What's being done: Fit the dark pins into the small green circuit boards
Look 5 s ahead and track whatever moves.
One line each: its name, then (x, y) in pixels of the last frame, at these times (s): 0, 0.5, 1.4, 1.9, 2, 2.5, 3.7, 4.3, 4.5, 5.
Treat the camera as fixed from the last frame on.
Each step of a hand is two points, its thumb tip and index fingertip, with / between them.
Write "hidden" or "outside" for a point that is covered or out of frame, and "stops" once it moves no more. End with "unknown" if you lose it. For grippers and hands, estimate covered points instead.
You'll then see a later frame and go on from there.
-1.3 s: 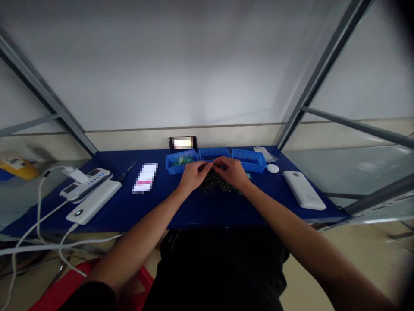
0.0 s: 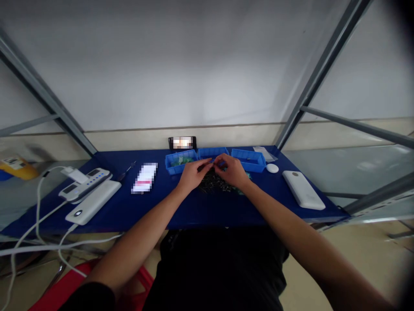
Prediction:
small green circuit board: (213, 162) (238, 148) hidden hidden hidden hidden hidden hidden hidden hidden
small green circuit board: hidden hidden hidden (213, 163) (213, 163) (211, 163) (212, 163) (212, 164) (212, 165) (234, 150)
right hand: (217, 166)/(215, 164) (241, 150)/(239, 148) (219, 172)/(214, 172) (216, 166)/(215, 163) (215, 166)/(215, 163) (216, 167)/(210, 161) (217, 167)/(211, 164) (214, 166)/(213, 165) (215, 167)/(214, 165) (236, 153)/(232, 151)

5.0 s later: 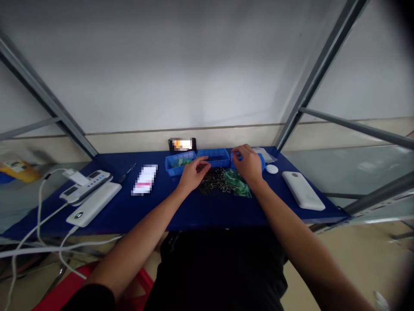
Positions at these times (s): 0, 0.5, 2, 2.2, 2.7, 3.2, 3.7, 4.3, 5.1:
right hand: (236, 154)/(231, 152) (213, 181)/(209, 173) (214, 167)/(216, 164) (214, 168)/(214, 165) (216, 166)/(214, 163) (215, 166)/(213, 165) (217, 163)/(214, 162) (217, 166)/(212, 154) (213, 169)/(211, 166)

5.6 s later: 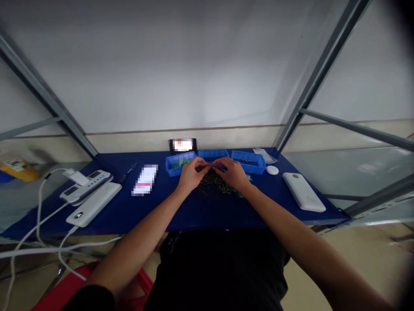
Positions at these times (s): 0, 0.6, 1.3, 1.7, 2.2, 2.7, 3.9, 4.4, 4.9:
small green circuit board: (212, 165) (216, 164) (211, 165) (212, 165) (215, 165) (232, 146) hidden hidden hidden
left hand: (211, 167)/(206, 165) (211, 166)/(212, 161) (209, 166)/(209, 162) (208, 169)/(211, 168) (211, 166)/(209, 157) (215, 175)/(217, 173) (209, 174)/(214, 173) (209, 168)/(211, 163) (208, 167)/(212, 160)
right hand: (216, 168)/(213, 165) (219, 165)/(212, 159) (215, 167)/(212, 166) (217, 166)/(212, 164) (218, 166)/(217, 164) (236, 154)/(228, 150) (221, 164)/(217, 161) (215, 170)/(211, 167) (220, 163)/(218, 162)

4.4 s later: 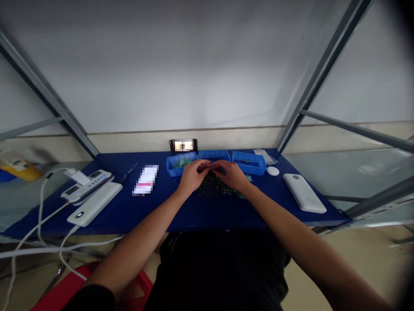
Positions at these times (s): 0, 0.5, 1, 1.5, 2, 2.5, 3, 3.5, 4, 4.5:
right hand: (216, 171)/(211, 167) (221, 164)/(219, 163) (217, 167)/(214, 166) (219, 165)/(215, 163) (217, 169)/(211, 159) (216, 168)/(215, 167) (217, 167)/(213, 166) (216, 170)/(213, 169) (217, 171)/(212, 164) (218, 166)/(216, 164)

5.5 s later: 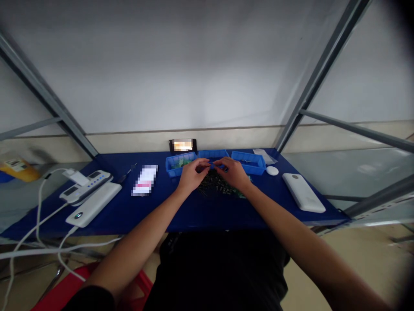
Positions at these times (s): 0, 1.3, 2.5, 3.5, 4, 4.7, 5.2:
left hand: (210, 168)/(210, 162) (209, 177)/(216, 170) (212, 168)/(208, 156) (210, 169)/(211, 168) (210, 165)/(210, 160) (211, 170)/(212, 168) (214, 169)/(212, 158)
right hand: (217, 167)/(213, 166) (219, 164)/(223, 168) (215, 170)/(214, 169) (218, 167)/(213, 166) (218, 167)/(214, 162) (218, 165)/(214, 164) (217, 172)/(212, 160)

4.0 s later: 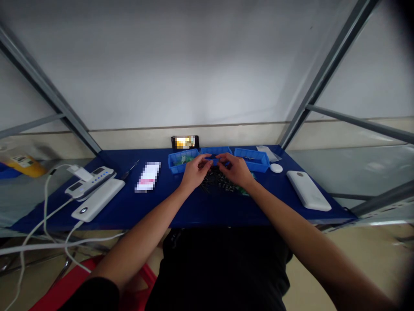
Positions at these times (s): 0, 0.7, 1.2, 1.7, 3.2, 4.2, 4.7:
small green circuit board: (217, 161) (217, 160) (217, 165) (217, 163) (226, 151) hidden hidden
left hand: (213, 162)/(212, 156) (214, 167)/(214, 164) (216, 166)/(214, 155) (217, 166)/(219, 160) (211, 164)/(212, 164) (214, 167)/(216, 166) (215, 166)/(216, 164)
right hand: (220, 164)/(216, 158) (221, 162)/(216, 160) (220, 168)/(215, 157) (220, 166)/(217, 163) (227, 152)/(227, 152) (227, 166)/(223, 164) (220, 167)/(217, 164)

